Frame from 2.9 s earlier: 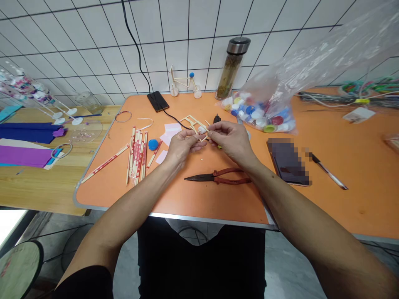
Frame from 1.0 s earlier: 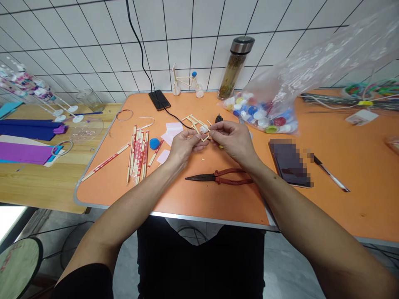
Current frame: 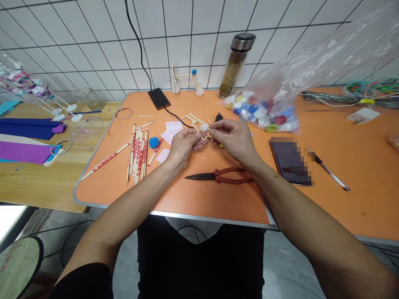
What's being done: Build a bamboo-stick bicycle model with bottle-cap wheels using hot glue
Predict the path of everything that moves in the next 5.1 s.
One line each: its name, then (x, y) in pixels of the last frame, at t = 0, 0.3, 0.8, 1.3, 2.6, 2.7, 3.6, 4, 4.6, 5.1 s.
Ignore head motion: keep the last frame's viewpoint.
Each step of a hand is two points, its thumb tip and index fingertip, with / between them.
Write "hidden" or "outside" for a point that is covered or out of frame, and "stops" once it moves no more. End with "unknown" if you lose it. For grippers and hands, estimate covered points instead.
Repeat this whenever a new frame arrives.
bamboo stick with short crosspiece: (198, 131) (198, 131) (198, 131) (199, 131) (179, 119) (175, 112) (204, 139) (213, 144) (194, 134) (197, 136)
short plain bamboo stick: (207, 135) (207, 135) (207, 136) (207, 135) (210, 137) (211, 138) (216, 136) (221, 143) (213, 135) (211, 136)
left hand: (204, 132)/(198, 134) (203, 132)/(198, 134) (204, 131)/(197, 134) (204, 131)/(197, 133) (182, 126)/(178, 116) (179, 124)/(181, 112) (207, 141)/(207, 140) (216, 145)/(213, 144) (199, 125)/(195, 126) (203, 128)/(198, 130)
right hand: (209, 133)/(208, 131) (209, 133)/(208, 131) (208, 132)/(208, 131) (209, 132)/(208, 131) (210, 133)/(212, 129) (211, 135)/(212, 132) (212, 123)/(218, 126) (206, 126)/(213, 133) (205, 126)/(212, 132) (202, 127)/(211, 130)

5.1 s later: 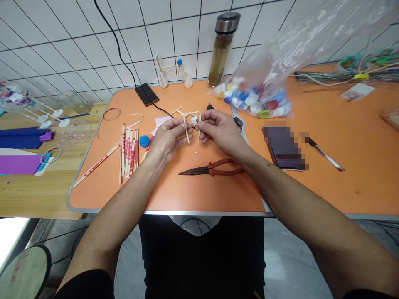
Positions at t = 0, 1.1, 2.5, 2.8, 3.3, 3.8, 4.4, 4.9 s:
bamboo stick with short crosspiece: (186, 131) (191, 137) (189, 143) stops
short plain bamboo stick: (199, 130) (204, 130) (199, 140) stops
right hand: (188, 121)/(199, 124) (194, 118)/(203, 124) (184, 132)/(194, 135) (187, 132)/(191, 136) (188, 129)/(193, 137) (188, 132)/(193, 130) stops

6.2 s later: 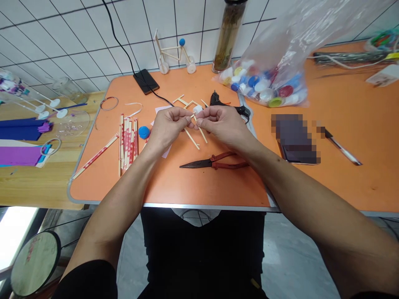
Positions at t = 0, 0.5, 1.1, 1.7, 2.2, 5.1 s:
black hot glue gun: (221, 103) (221, 103) (221, 103) (218, 102) hidden (231, 83)
bamboo stick with short crosspiece: (190, 135) (187, 147) stops
short plain bamboo stick: (201, 130) (212, 118) (197, 123) (185, 114) (182, 107) (183, 105)
left hand: (192, 119)/(195, 118) (191, 130)/(192, 131) (209, 124)/(197, 123) (190, 114)/(185, 117) (185, 112)/(184, 112) (184, 108)/(186, 108)
right hand: (193, 123)/(195, 122) (203, 107)/(208, 107) (195, 114)/(197, 115) (223, 109)/(215, 99) unknown

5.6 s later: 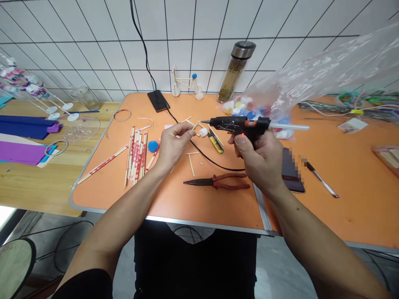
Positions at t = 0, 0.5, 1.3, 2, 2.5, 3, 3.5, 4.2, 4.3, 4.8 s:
black hot glue gun: (243, 127) (243, 125) (244, 124) (246, 124) (246, 124) (246, 124) (246, 124) (237, 125) (235, 128) (224, 134)
left hand: (195, 131)/(195, 129) (197, 131)/(196, 130) (197, 130)/(201, 130) (198, 130)/(202, 129) (198, 130)/(203, 130) (199, 130)/(202, 130) (198, 130)/(202, 129) (198, 127)/(196, 128) (198, 127)/(196, 128) (205, 132)/(196, 133)
right hand: (235, 135)/(234, 128) (236, 132)/(234, 133) (238, 131)/(238, 132) (238, 131)/(239, 133) (239, 131)/(240, 133) (239, 130)/(240, 134) (238, 130)/(240, 133) (236, 124)/(236, 133) (232, 124)/(235, 132) (228, 139)/(233, 133)

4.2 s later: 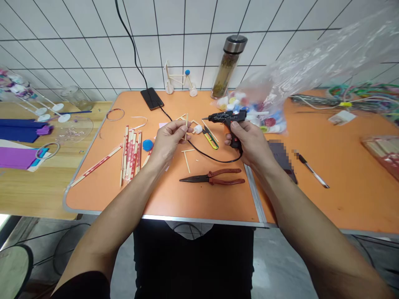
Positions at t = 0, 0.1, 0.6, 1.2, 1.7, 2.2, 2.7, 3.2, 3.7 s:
black hot glue gun: (230, 120) (228, 123) (218, 130) stops
bamboo stick with short crosspiece: (186, 160) (186, 160) (186, 160) (186, 160) (186, 162) (189, 150) (193, 149) stops
short plain bamboo stick: (186, 127) (187, 126) (190, 132) (200, 136) (207, 136) (201, 139) stops
left hand: (191, 124)/(190, 124) (192, 124)/(190, 125) (198, 129)/(190, 130) (208, 139)/(197, 138) (189, 150)/(189, 150) (191, 136)/(191, 135) (198, 134)/(196, 132) stops
right hand: (229, 120)/(230, 128) (225, 119)/(229, 128) (223, 135)/(227, 129) (195, 142)/(202, 138) (207, 145)/(207, 138) (205, 148)/(203, 146) stops

